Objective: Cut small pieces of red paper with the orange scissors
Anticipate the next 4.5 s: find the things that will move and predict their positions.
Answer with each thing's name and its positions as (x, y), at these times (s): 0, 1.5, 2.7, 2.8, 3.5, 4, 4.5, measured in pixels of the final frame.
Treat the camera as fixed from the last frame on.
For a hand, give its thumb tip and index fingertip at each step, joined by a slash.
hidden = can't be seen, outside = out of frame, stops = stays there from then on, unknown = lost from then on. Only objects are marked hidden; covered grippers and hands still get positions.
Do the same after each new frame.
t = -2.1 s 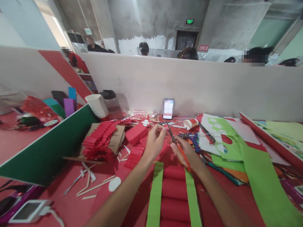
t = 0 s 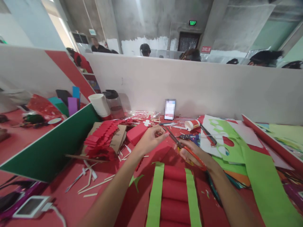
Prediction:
orange-handled scissors: (182, 147) (182, 148) (178, 146) stops
right hand: (179, 149)/(177, 151) (179, 149)/(178, 153) (175, 144)/(173, 150) (176, 144)/(172, 149) (174, 144)/(172, 150) (172, 145)/(171, 150) (171, 145)/(171, 150)

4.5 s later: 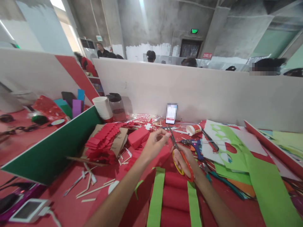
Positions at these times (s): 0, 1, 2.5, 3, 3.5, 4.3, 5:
orange-handled scissors: (178, 151) (189, 142) (188, 143) (180, 149) stops
long thin wire: (170, 134) (175, 142) (177, 141) (171, 134) stops
left hand: (171, 133)/(169, 139) (174, 143)/(172, 144) (175, 140)/(172, 146) (171, 135)/(169, 140) stops
right hand: (173, 150)/(172, 155) (177, 146)/(182, 140) (179, 144)/(181, 140) (172, 150)/(171, 147) (172, 150)/(171, 148) stops

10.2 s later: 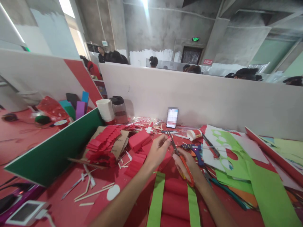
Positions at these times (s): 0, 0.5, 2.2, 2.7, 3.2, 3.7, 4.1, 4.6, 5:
orange-handled scissors: (179, 156) (179, 155) (184, 150) (179, 156) stops
long thin wire: (170, 139) (171, 140) (176, 145) (170, 138) (172, 139) stops
right hand: (172, 156)/(172, 159) (172, 155)/(173, 158) (177, 151)/(177, 146) (170, 157)/(171, 154) (172, 154)/(173, 157) (173, 154)/(173, 155) (172, 154)/(172, 153) (172, 154)/(171, 152) (173, 154)/(173, 155)

